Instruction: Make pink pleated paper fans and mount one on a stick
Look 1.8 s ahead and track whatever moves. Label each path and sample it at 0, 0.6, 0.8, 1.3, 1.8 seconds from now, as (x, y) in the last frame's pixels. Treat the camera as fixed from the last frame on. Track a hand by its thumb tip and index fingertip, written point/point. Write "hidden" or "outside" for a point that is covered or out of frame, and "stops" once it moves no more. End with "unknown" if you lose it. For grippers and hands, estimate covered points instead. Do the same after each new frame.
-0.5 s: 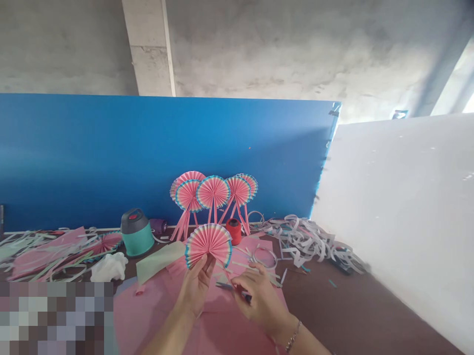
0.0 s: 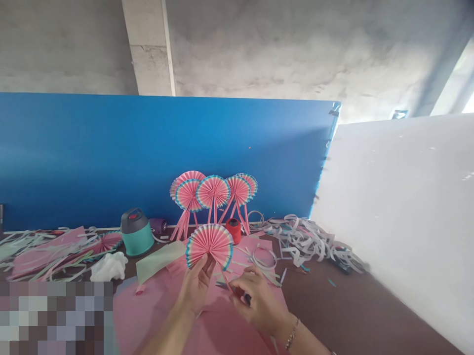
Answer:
pink pleated paper fan with stick: (210, 245) (205, 248) (201, 249) (206, 257) (211, 300)
left hand: (207, 257)/(205, 255) (201, 251)/(200, 250) (196, 248)/(200, 244) (205, 254)/(206, 252) (211, 287)/(219, 281)
right hand: (236, 293)/(233, 300) (243, 279)/(239, 281) (250, 288)/(246, 285) (259, 286)/(254, 284) (260, 272)/(255, 278)

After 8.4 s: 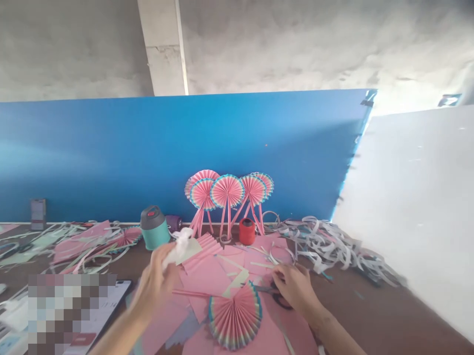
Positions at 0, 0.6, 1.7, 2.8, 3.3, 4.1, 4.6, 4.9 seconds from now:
pink pleated paper fan with stick: (235, 318) (238, 318) (236, 317) (238, 309) (231, 303) (207, 271) stops
crumpled white tissue: (180, 246) (161, 260) stops
black-handled scissors: (272, 290) (272, 290) (272, 290) (273, 281) (281, 281) stops
narrow folded pink paper strip: hidden hidden hidden hidden hidden (247, 291) (253, 323) (254, 323)
left hand: (170, 259)/(178, 248) (231, 299)/(231, 295) (216, 278)/(226, 273) (239, 312)/(238, 285) (222, 291)/(233, 275) (248, 315)/(249, 291) (226, 324)/(232, 332) (225, 323)/(228, 334)
right hand: (280, 273)/(276, 280) (280, 292)/(272, 292) (276, 278)/(276, 280) (281, 278)/(276, 278) (266, 320)/(266, 307) (264, 299)/(258, 295) (281, 316)/(276, 322) (281, 320)/(282, 325)

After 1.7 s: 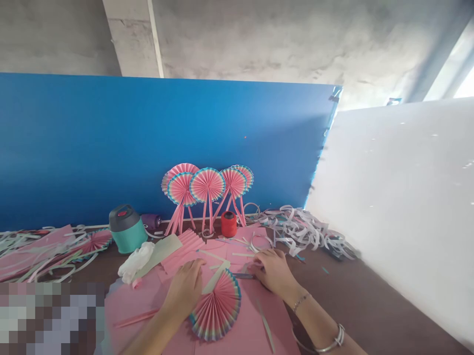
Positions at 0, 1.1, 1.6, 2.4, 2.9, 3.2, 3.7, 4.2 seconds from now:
pink pleated paper fan with stick: (217, 307) (219, 300) (213, 295) (187, 267) stops
black-handled scissors: (250, 276) (253, 267) (260, 266) stops
narrow folded pink paper strip: hidden hidden hidden (227, 281) (234, 310) (234, 310) (233, 304) (233, 302)
left hand: (197, 273)/(207, 267) (220, 302)/(219, 276) (203, 285)/(214, 268) (228, 303)/(229, 281) (207, 316)/(213, 322) (206, 315)/(209, 325) (202, 308)/(203, 320) (200, 308)/(202, 315)
right hand: (255, 264)/(255, 266) (259, 264)/(255, 264) (246, 305)/(246, 293) (243, 286)/(238, 283) (259, 298)/(255, 305) (259, 302)/(260, 306) (259, 289)/(265, 299) (260, 290)/(268, 297)

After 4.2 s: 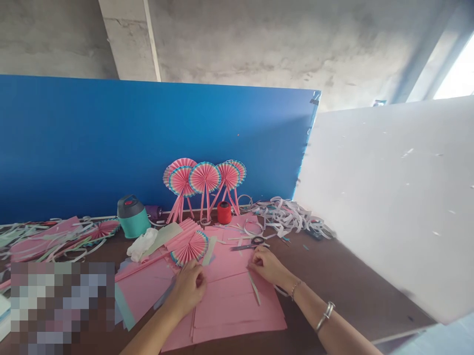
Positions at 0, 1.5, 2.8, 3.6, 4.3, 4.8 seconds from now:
left hand: (199, 279)/(202, 284) (208, 280)/(211, 290) unknown
right hand: (251, 264)/(257, 268) (260, 268)/(258, 273) (257, 270)/(253, 273) (254, 270)/(247, 273) (252, 264)/(250, 269) (253, 270)/(247, 272)

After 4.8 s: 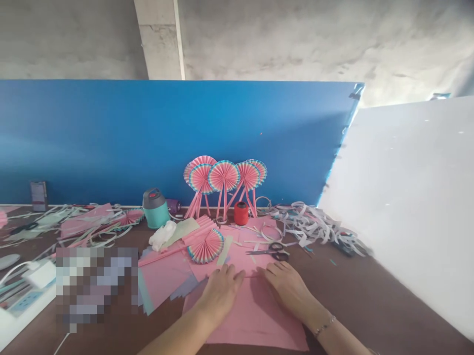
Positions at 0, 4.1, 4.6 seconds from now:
narrow folded pink paper strip: (252, 275) (244, 276) (240, 273)
left hand: (230, 286)/(243, 272) (225, 290)/(229, 285) (219, 274)/(232, 277)
right hand: (271, 277)/(264, 279) (265, 277)/(254, 278) (260, 269)/(257, 277)

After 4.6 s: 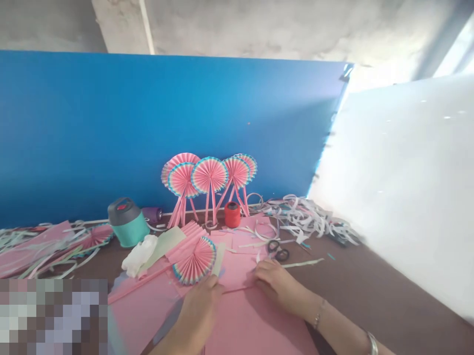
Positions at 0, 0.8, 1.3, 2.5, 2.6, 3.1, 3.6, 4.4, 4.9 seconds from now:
narrow folded pink paper strip: (237, 288) (238, 286) (238, 285) (238, 279) (237, 280) (235, 279) (244, 285) (236, 269) (239, 270)
left hand: (214, 293)/(229, 293) (221, 292)/(231, 295) (223, 288)/(232, 290) (220, 283)/(226, 283) (217, 285)/(227, 280) (211, 286)/(222, 275) (237, 289)/(237, 304) (239, 274)/(233, 284) (244, 274)/(237, 285)
right hand: (259, 280)/(256, 289) (261, 291)/(254, 289) (254, 280)/(253, 284) (258, 278)/(254, 282) (255, 278)/(255, 283) (249, 282)/(248, 281) (252, 284)/(257, 294) (253, 250)/(253, 249) (259, 250)/(255, 250)

